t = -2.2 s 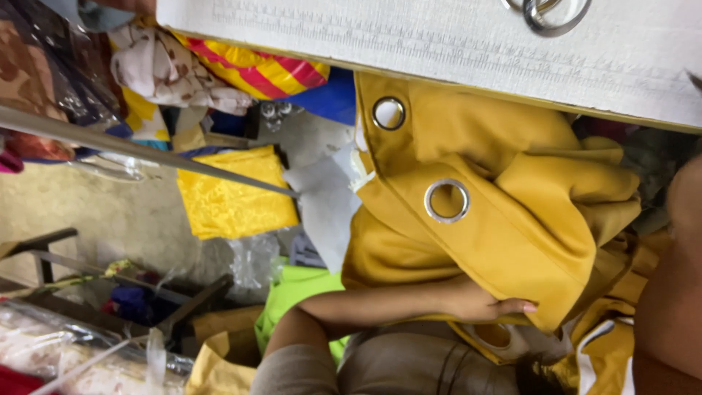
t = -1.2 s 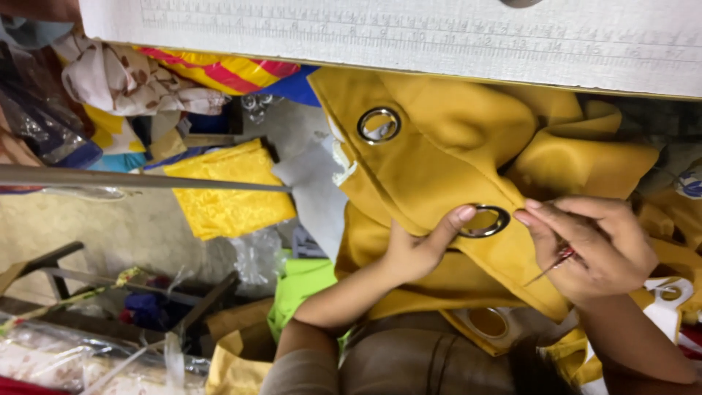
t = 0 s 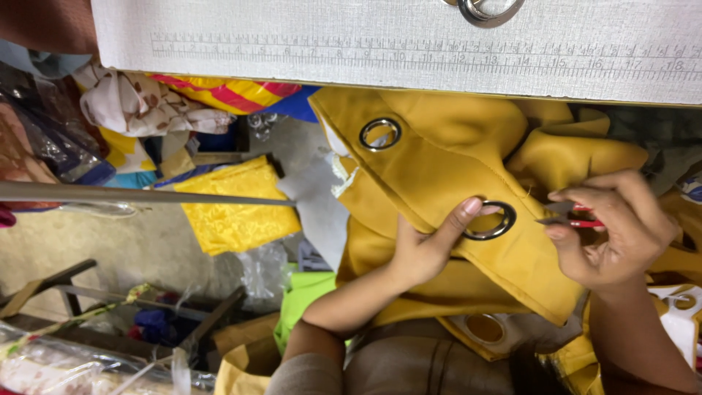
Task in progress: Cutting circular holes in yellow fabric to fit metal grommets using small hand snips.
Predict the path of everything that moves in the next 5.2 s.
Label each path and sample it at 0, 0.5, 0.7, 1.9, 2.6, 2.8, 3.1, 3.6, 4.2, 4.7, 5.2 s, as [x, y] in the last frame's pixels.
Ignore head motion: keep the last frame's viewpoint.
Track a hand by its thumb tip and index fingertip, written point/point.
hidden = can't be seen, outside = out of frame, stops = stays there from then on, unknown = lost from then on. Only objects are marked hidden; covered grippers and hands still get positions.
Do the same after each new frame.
mustard yellow curtain fabric: [461, 181] [464, 180] [463, 180] [477, 216] [470, 198] [479, 194] [479, 196] [458, 180] [460, 174] [468, 175] [470, 181]
red thread snips: [575, 215] [561, 206] [560, 204] [426, 151] [505, 258] [524, 283] [539, 321] [488, 237] [521, 254] [563, 221] [526, 213]
left hand: [473, 204]/[480, 206] [477, 202]/[484, 201] [476, 202]/[485, 200] [424, 210]/[418, 187] [418, 231]/[440, 198] [412, 201]/[413, 214] [356, 99]/[384, 90] [285, 93]/[304, 85] [400, 174]/[424, 152] [486, 191]/[465, 163] [477, 205]/[482, 190]
right hand: [550, 225]/[563, 193] [529, 206]/[549, 188] [532, 202]/[549, 190] [387, 149]/[410, 152] [485, 306]/[528, 268] [512, 268]/[529, 241] [543, 288]/[515, 262] [490, 233]/[474, 196] [519, 216]/[518, 200] [542, 237]/[545, 191] [534, 217]/[520, 198]

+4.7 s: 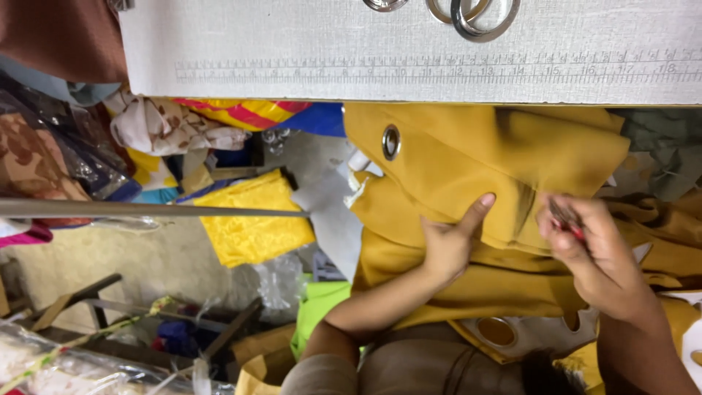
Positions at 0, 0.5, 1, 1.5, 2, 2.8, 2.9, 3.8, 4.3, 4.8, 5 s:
mustard yellow curtain fabric: [472, 181] [474, 187] [473, 188] [477, 191] [483, 190] [482, 190] [482, 191] [490, 193] [496, 193] [503, 196] [504, 195]
red thread snips: [567, 223] [529, 216] [513, 201] [521, 207] hidden hidden hidden hidden [594, 224] [589, 229] [585, 228]
left hand: [489, 196]/[468, 170] [483, 210]/[488, 196] [502, 199]/[493, 191] [503, 211]/[493, 190] [513, 219]/[503, 194] [511, 215]/[505, 196] [513, 216]/[505, 192] [523, 224]/[512, 191] [531, 230]/[526, 197] [539, 235]/[540, 203] [536, 238]/[538, 206]
right hand: [547, 240]/[548, 194] [537, 220]/[522, 202] [534, 208]/[518, 191] [525, 214]/[527, 232] [529, 212]/[530, 236] [528, 213]/[529, 234] [528, 211]/[529, 233] [545, 211]/[570, 242] [549, 224]/[557, 227] [556, 235]/[546, 211] [554, 243]/[604, 226]

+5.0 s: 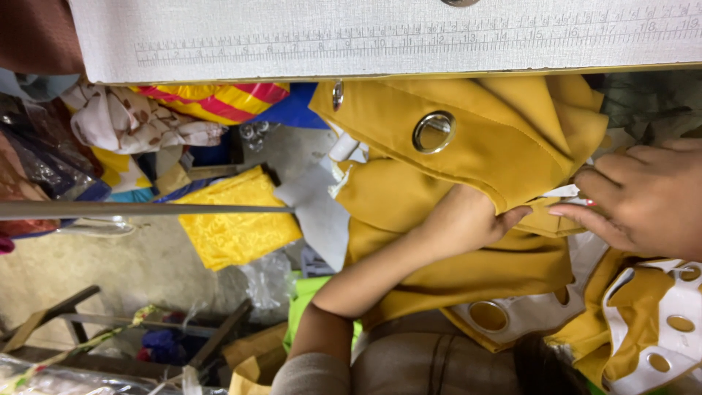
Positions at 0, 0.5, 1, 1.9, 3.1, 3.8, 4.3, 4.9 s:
mustard yellow curtain fabric: [494, 170] [489, 170] [483, 171] [477, 166] [488, 161] [500, 164] [508, 167] [509, 167]
red thread snips: [576, 195] [548, 198] [551, 189] [553, 197] [575, 209] [587, 212] [590, 212] hidden
left hand: [527, 211]/[527, 178] [520, 203]/[515, 178] [518, 197]/[522, 177] [514, 194]/[518, 171] [503, 184]/[505, 170] [523, 188]/[529, 176] [535, 185]/[539, 175] [548, 181]/[551, 171]
right hand: [546, 213]/[594, 192] [537, 214]/[601, 210] [529, 203]/[598, 199] [521, 204]/[550, 195] [542, 207]/[562, 207] [556, 200]/[560, 199] [563, 191]/[573, 221] [572, 185]/[560, 216]

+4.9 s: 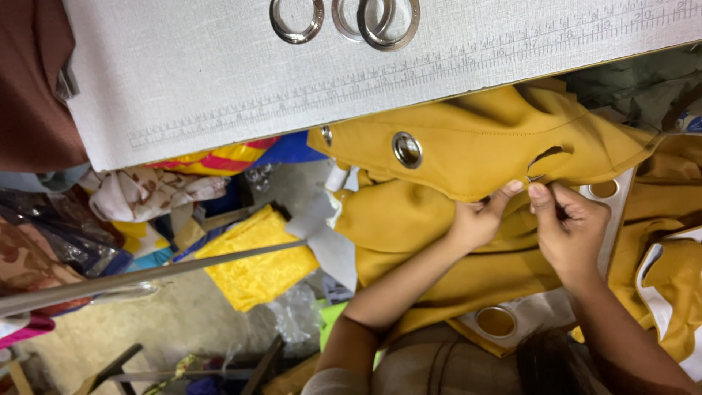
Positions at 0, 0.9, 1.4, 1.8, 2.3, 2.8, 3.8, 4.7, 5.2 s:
mustard yellow curtain fabric: [477, 176] [477, 180] [463, 169] [450, 200] [449, 196] [441, 200] [456, 199] [443, 201] [436, 204]
red thread snips: hidden hidden [618, 205] [583, 5] [572, 5] stops
silver metal grommet ring: [388, 20] [388, 20] [388, 20] [388, 20] [388, 20] [481, 73] [448, 168] [422, 168] [354, 173]
left hand: [518, 182]/[519, 172] [518, 181]/[521, 195] [476, 177]/[478, 164] [432, 184]/[434, 176] [419, 177]/[425, 169] [406, 178]/[417, 211] [438, 180]/[435, 176] [404, 158]/[383, 148] [485, 219]/[496, 201]
right hand: [536, 185]/[534, 215] [536, 182]/[521, 211] [665, 201]/[611, 189] [543, 5]/outside [485, 139]/[515, 126] [473, 100]/[482, 92] [453, 163]/[470, 171] [427, 168]/[442, 171] [414, 101]/[432, 46]

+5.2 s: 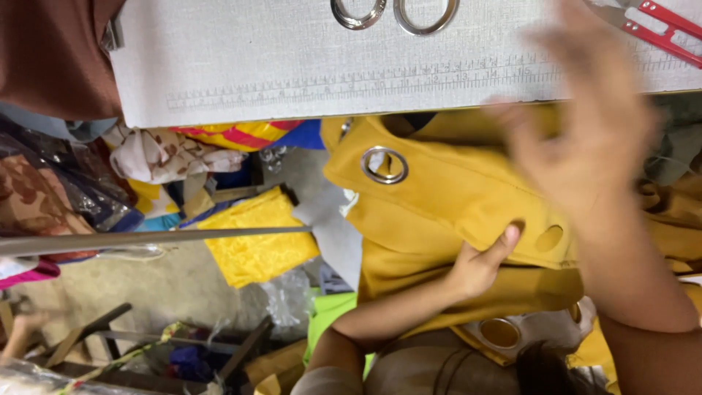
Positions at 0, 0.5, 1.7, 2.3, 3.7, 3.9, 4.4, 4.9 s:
mustard yellow curtain fabric: [466, 208] [479, 202] [467, 195] [463, 192] [460, 191] stops
red thread snips: [656, 26] hidden [558, 269] [549, 222] [536, 201] [514, 194] [507, 195] [521, 205]
silver metal grommet ring: [384, 166] [338, 147] [342, 164] [368, 154] [376, 151] [382, 155] stops
left hand: [516, 230]/[528, 214] [418, 189]/[400, 164] [274, 159]/[297, 133] [366, 196]/[383, 185] [407, 209]/[476, 185] [413, 211]/[485, 188] [417, 208]/[487, 194] [486, 194]/[478, 184]

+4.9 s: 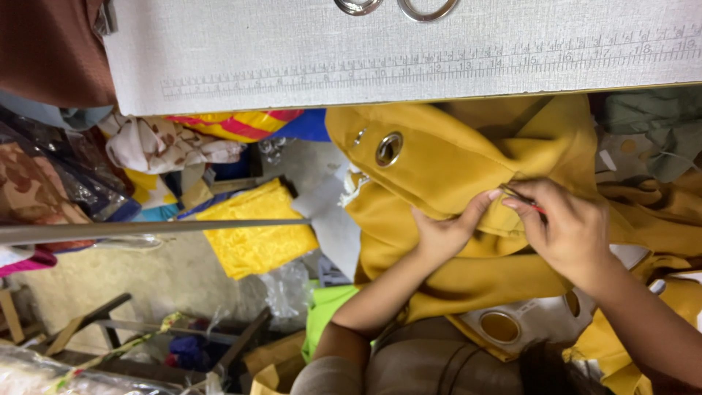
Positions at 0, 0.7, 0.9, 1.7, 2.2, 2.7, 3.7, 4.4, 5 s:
mustard yellow curtain fabric: [461, 187] [467, 191] [466, 188] [465, 188] [473, 191] [479, 183] [486, 187] stops
red thread snips: [526, 203] [520, 195] [518, 193] [560, 207] [567, 201] [567, 198] hidden hidden [577, 211]
silver metal grommet ring: [388, 149] [392, 152] [392, 152] [396, 155] [399, 153] [405, 148] [413, 147] [407, 149] [405, 149]
left hand: [491, 191]/[483, 180] [502, 205]/[487, 181] [470, 198]/[487, 186] [512, 209]/[495, 181] [516, 210]/[500, 188] [512, 207]/[510, 183] [523, 213]/[518, 191] [534, 218]/[526, 185] [499, 220]/[506, 183]
right hand: [520, 198]/[517, 185] [514, 198]/[523, 220] [526, 198]/[518, 211] [519, 195]/[541, 224] [523, 198]/[526, 193] [520, 199]/[555, 205] [556, 186]/[596, 216] [539, 207]/[585, 197] [537, 226]/[576, 192]

